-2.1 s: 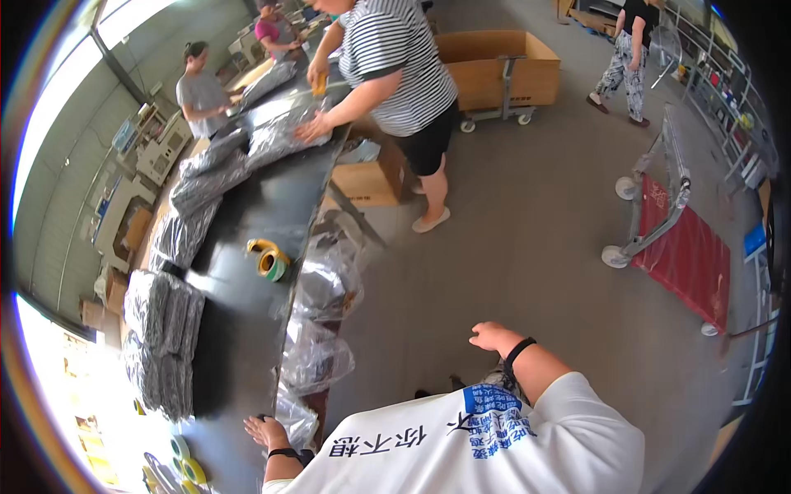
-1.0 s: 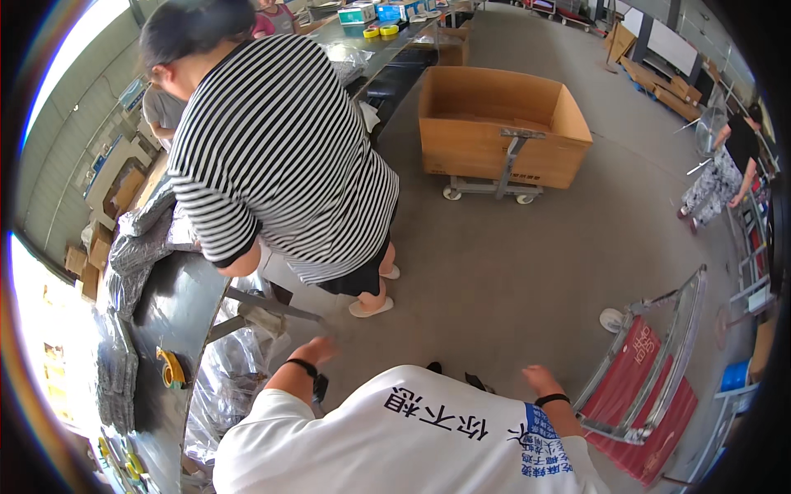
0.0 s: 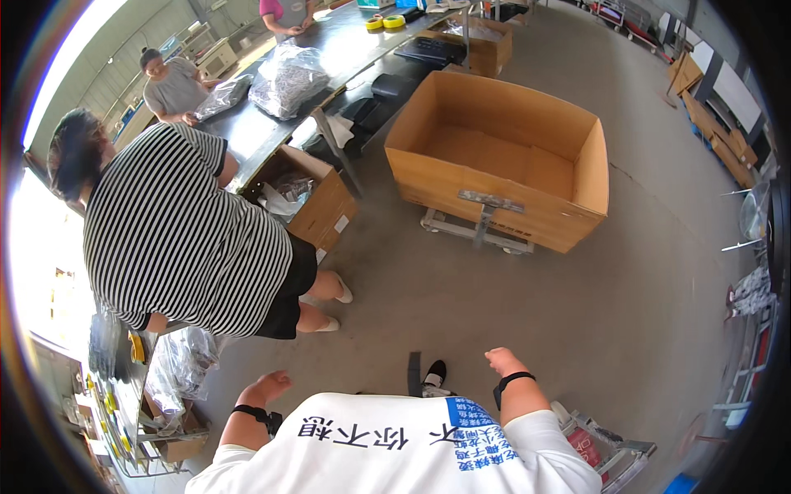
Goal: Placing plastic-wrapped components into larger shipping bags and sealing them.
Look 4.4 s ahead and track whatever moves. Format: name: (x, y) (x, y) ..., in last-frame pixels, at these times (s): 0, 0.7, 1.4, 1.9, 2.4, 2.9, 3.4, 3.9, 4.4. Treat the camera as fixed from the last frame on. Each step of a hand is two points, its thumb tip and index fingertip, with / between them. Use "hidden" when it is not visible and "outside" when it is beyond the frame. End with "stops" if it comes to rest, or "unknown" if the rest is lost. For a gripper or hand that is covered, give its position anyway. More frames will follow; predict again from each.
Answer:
left hand: (292, 387)/(290, 380) (367, 304)/(357, 290) (603, 212)/(595, 199) (648, 186)/(635, 177) (648, 128)/(639, 122) (627, 96)/(615, 93) (580, 73)/(570, 74) (540, 69)/(530, 73) (500, 74)/(492, 79)
right hand: (485, 354)/(488, 355) (547, 353)/(545, 358) (661, 298)/(662, 303) (673, 224)/(671, 228) (679, 176)/(677, 179) (644, 121)/(643, 126) (592, 78)/(592, 82) (548, 61)/(550, 64) (490, 55)/(486, 56)

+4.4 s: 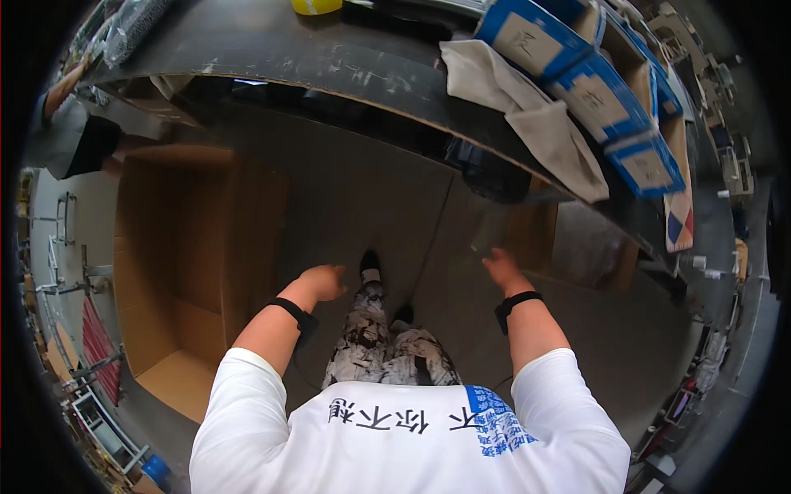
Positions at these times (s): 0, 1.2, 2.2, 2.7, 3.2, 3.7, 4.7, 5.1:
stack of dark shipping bags: (494, 173) (494, 173) (494, 173) (502, 158) (501, 159) (501, 154) (479, 137) (458, 132)
left hand: (343, 287)/(340, 268) (442, 201)/(440, 191) (424, 191)/(423, 180) (472, 177)/(469, 149) (484, 168)/(476, 141) (475, 157)/(489, 141) (453, 166)/(453, 144) (424, 141)/(434, 137)
right hand: (481, 258)/(492, 246) (523, 206)/(534, 184) (518, 187)/(520, 170) (512, 187)/(524, 171) (520, 171)/(520, 171) (508, 181)/(520, 173) (435, 137)/(442, 133) (447, 140)/(467, 141)

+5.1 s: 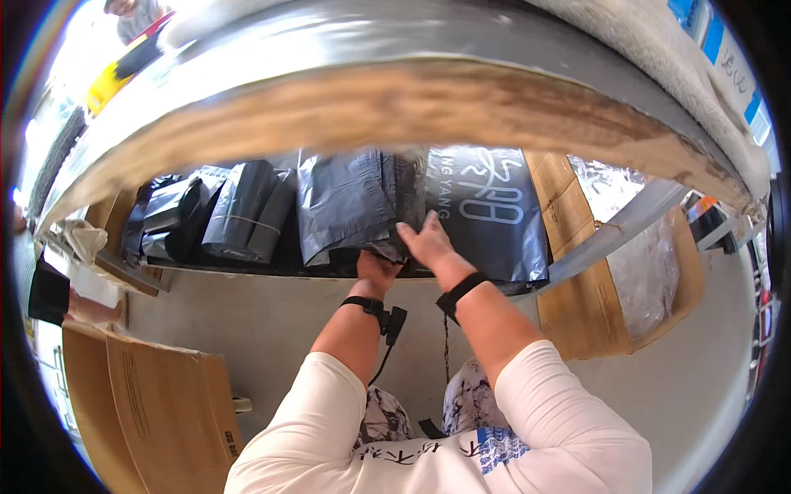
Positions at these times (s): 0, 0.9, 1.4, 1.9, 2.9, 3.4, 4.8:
stack of dark shipping bags: (383, 207) (298, 196) (298, 188) (295, 197) (305, 190) (297, 200) (303, 195)
left hand: (368, 241)/(380, 231) (311, 257)/(298, 223) (322, 239)/(292, 205) (274, 203)/(278, 205) (355, 234)/(335, 198) (361, 199)/(355, 170) (374, 223)/(357, 206)
right hand: (391, 227)/(422, 215) (353, 228)/(376, 198) (330, 251)/(316, 206) (375, 238)/(386, 183) (414, 213)/(414, 197) (382, 180)/(388, 175) (368, 255)/(389, 201)

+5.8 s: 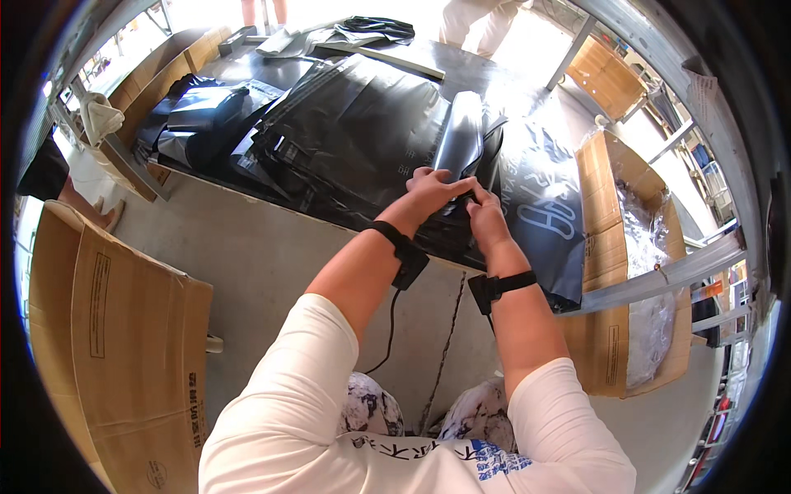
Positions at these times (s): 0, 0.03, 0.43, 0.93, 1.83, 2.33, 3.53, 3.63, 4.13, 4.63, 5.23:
large gray printed shipping bag: (460, 142) (461, 145) (463, 142) (458, 141) (428, 140) (360, 84) (384, 146) (411, 195) hidden hidden hidden
folded gray printed shipping bag: hidden hidden hidden hidden hidden hidden (247, 228) (264, 226) (401, 332) stops
stack of dark shipping bags: (377, 142) (377, 142) (377, 142) (377, 142) (377, 142) (377, 142) (377, 142) (377, 142) (377, 142) (360, 153) (430, 176)
left hand: (469, 188)/(446, 176) (471, 183)/(449, 177) (456, 174)/(457, 181) (441, 172)/(444, 178) (404, 145)/(402, 155) (324, 68)/(314, 66) (367, 225)/(398, 201) (373, 279)/(394, 253) (320, 217)/(320, 221) (307, 151)/(300, 158) (435, 240)/(442, 221)
right hand: (468, 201)/(470, 179) (467, 203)/(469, 180) (467, 214)/(471, 190) (444, 207)/(468, 186) (409, 229)/(433, 189) (410, 212)/(446, 181) (440, 242)/(460, 215) (488, 227)/(497, 198) unknown

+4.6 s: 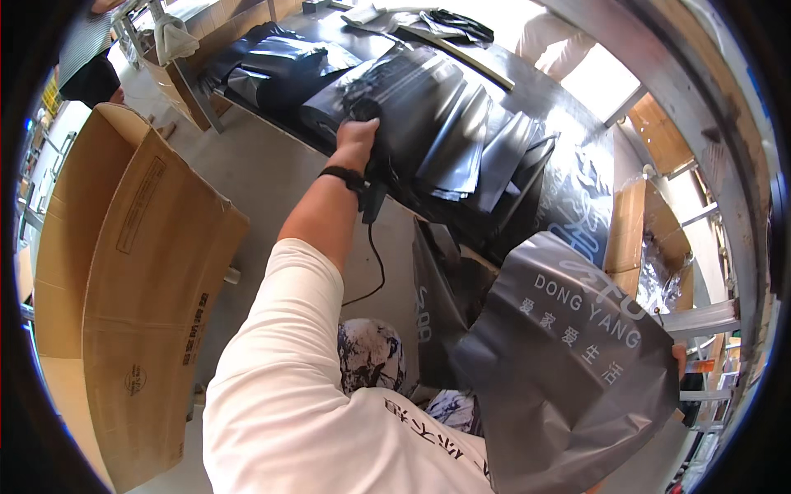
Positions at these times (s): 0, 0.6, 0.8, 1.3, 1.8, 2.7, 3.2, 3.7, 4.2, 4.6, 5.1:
large gray printed shipping bag: hidden hidden hidden hidden (561, 372) (435, 456) (478, 362) (476, 347) (244, 455) hidden hidden
folded gray printed shipping bag: (442, 296) (442, 296) (442, 296) (445, 303) (409, 281) (321, 285) (321, 285) (318, 295) hidden hidden hidden
stack of dark shipping bags: (426, 136) (484, 175) (494, 140) stops
left hand: (380, 120)/(370, 124) (473, 231)/(484, 216) (411, 275)/(422, 264) (418, 281)/(407, 285) (381, 320)/(380, 317) (462, 454)/(491, 402) (320, 352)/(319, 338) (313, 334)/(316, 332) outside unknown

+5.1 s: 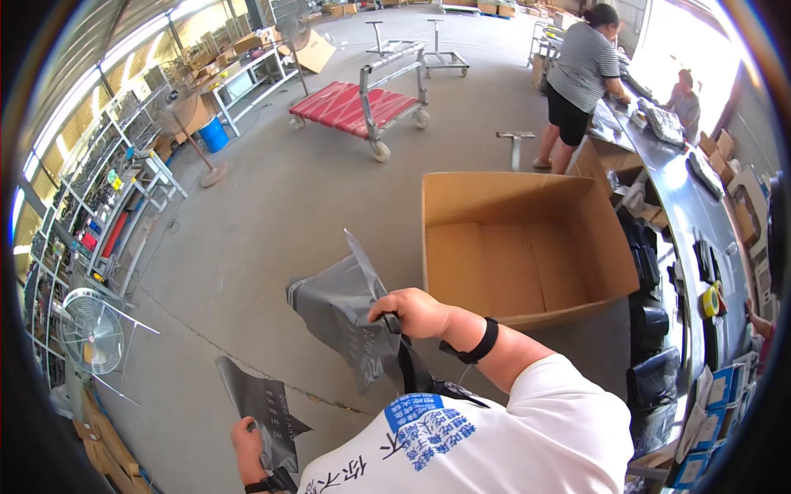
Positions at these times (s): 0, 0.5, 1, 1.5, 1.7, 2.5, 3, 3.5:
large gray printed shipping bag: (352, 315) (330, 226) (357, 145) (420, 110) (443, 95) (501, 63) (519, 38) (542, 26)
folded gray printed shipping bag: (262, 414) (228, 318) (267, 169) (375, 96) (407, 77) (481, 50) (494, 36) (536, 13)
left hand: (252, 431)/(249, 420) (215, 335)/(215, 328) (276, 187)/(278, 185) (368, 111)/(371, 112) (395, 89)/(397, 90) (471, 54)/(472, 56) (483, 39)/(485, 39) (529, 12)/(530, 11)
right hand: (388, 326)/(373, 319) (334, 230)/(322, 226) (372, 151)/(364, 146) (425, 118)/(420, 113) (449, 99)/(444, 95) (503, 66)/(500, 62) (527, 41)/(523, 36) (547, 27)/(546, 24)

